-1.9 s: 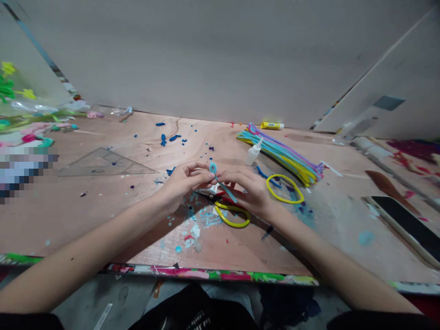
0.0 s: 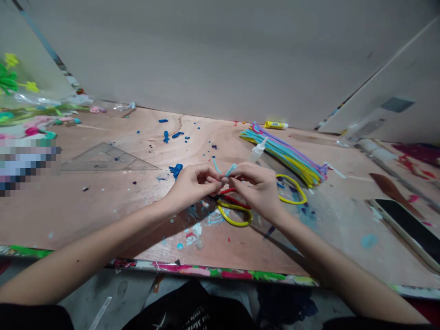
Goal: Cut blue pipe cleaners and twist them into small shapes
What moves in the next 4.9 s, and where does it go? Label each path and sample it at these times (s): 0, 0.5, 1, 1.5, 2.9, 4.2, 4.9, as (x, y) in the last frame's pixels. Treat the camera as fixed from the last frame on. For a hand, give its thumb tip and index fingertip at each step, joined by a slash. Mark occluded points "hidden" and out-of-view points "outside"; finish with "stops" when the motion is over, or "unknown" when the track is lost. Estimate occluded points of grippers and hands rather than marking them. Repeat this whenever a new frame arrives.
left hand: (226, 187)/(220, 185) (225, 189)/(222, 186) (226, 186)/(220, 188) (227, 183)/(219, 186) (233, 184)/(218, 185) (221, 187)/(219, 173) (221, 180)/(221, 178)
right hand: (227, 177)/(225, 181) (224, 173)/(225, 179) (222, 177)/(224, 181) (222, 172)/(226, 181) (226, 177)/(216, 180) (223, 178)/(221, 188) (220, 177)/(218, 188)

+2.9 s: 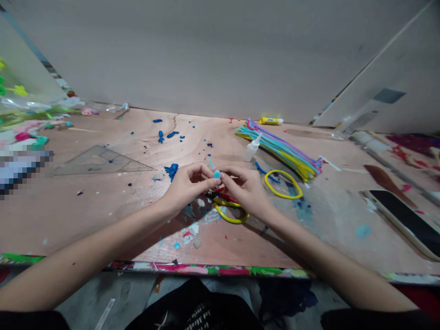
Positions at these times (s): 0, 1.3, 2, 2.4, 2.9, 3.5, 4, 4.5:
left hand: (227, 182)/(212, 183) (216, 186)/(213, 172) (216, 178)/(216, 176) (212, 174)/(210, 172) (212, 170)/(207, 168) (212, 171)/(206, 172) (215, 172)/(207, 172) (216, 172)/(210, 170)
right hand: (221, 175)/(211, 178) (217, 176)/(216, 186) (215, 176)/(213, 186) (213, 178)/(210, 183) (215, 180)/(211, 179) (215, 182)/(213, 179) (222, 174)/(219, 180) (220, 169)/(221, 180)

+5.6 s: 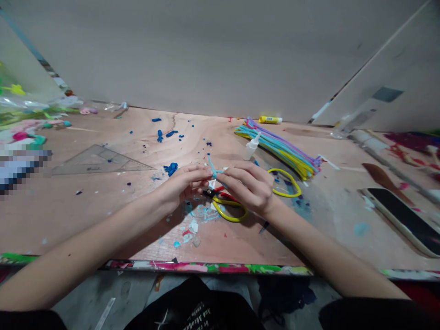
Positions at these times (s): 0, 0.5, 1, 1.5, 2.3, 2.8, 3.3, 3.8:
right hand: (226, 184)/(215, 182) (214, 171)/(218, 180) (218, 171)/(218, 171) (221, 177)/(214, 176) (221, 175)/(217, 176) (212, 178)/(216, 185) (211, 180)/(213, 187) (210, 183)/(213, 187)

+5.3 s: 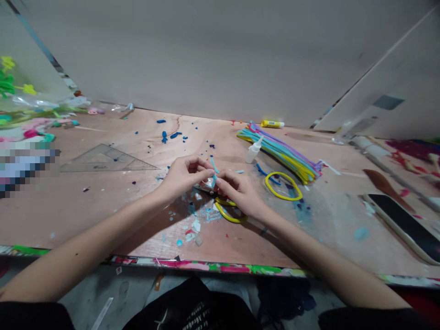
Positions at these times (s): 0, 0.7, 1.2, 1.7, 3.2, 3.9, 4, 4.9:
short light blue pipe cleaner: (214, 176) (215, 171) (214, 171) (213, 170) (211, 165) (204, 151) (205, 151) (219, 169)
scissors with red and yellow handles: (224, 201) (224, 201) (224, 201) (224, 201) (224, 201) (234, 182) (235, 182) (239, 185)
left hand: (215, 173)/(212, 172) (220, 182)/(215, 175) (217, 180)/(215, 176) (219, 176)/(214, 177) (207, 161)/(206, 158) (201, 153)/(195, 150) (201, 153)/(195, 150) (216, 171)/(210, 170)
right hand: (214, 181)/(214, 188) (218, 174)/(218, 186) (216, 174)/(216, 185) (216, 175)/(218, 189) (226, 176)/(229, 181) (236, 193)/(240, 188) unknown

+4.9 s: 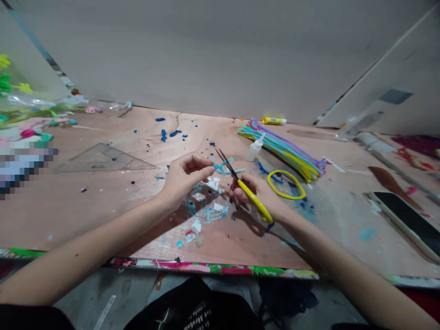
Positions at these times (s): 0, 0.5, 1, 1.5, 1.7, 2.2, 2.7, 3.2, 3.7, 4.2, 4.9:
short light blue pipe cleaner: (220, 168) (221, 169) (218, 166) (220, 168) (227, 182) (217, 170) (215, 168) (218, 171) (218, 171) (213, 163) (222, 191)
scissors with red and yellow handles: (241, 184) (241, 184) (241, 182) (243, 182) (250, 183) (247, 181) (237, 182) (237, 184) (238, 187) (232, 189) (228, 194)
left hand: (216, 170)/(211, 169) (218, 171)/(211, 171) (217, 168)/(210, 167) (217, 169)/(212, 167) (228, 185)/(218, 184) (221, 174)/(214, 171) (220, 172)/(212, 167) (226, 178)/(215, 173) (223, 177)/(214, 174) (213, 165)/(213, 163) (222, 186)/(228, 181)
right hand: (228, 190)/(237, 191) (229, 190)/(237, 191) (230, 184)/(240, 198) (226, 194)/(234, 182) (228, 186)/(237, 183) (226, 191)/(239, 178) (222, 193)/(238, 183) (222, 194)/(236, 186) (225, 190)/(237, 195) (233, 194)/(241, 196) (226, 192)/(225, 199)

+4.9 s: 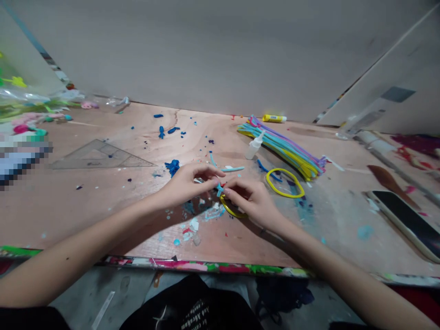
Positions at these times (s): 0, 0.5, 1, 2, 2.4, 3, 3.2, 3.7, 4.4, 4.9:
short light blue pipe cleaner: (220, 190) (219, 183) (212, 174) (175, 164) hidden hidden hidden hidden hidden hidden
longer bent light blue pipe cleaner: (224, 170) (224, 170) (224, 170) (224, 170) (224, 170) (224, 170) (224, 170) (224, 170) (227, 137) (223, 148)
left hand: (220, 184)/(226, 179) (222, 182)/(223, 177) (213, 172)/(212, 171) (175, 160)/(172, 162) (186, 151)/(185, 159) (196, 161)/(193, 169) (195, 160)/(192, 167) (197, 164)/(194, 170) (196, 158)/(199, 150) (211, 144)/(212, 150)
right hand: (223, 190)/(223, 198) (223, 186)/(225, 196) (228, 182)/(222, 190) (224, 187)/(220, 194) (234, 175)/(228, 183) (275, 144)/(283, 137) (272, 152)/(282, 143) (243, 163)/(241, 162) (232, 151)/(241, 160) (226, 153)/(231, 163)

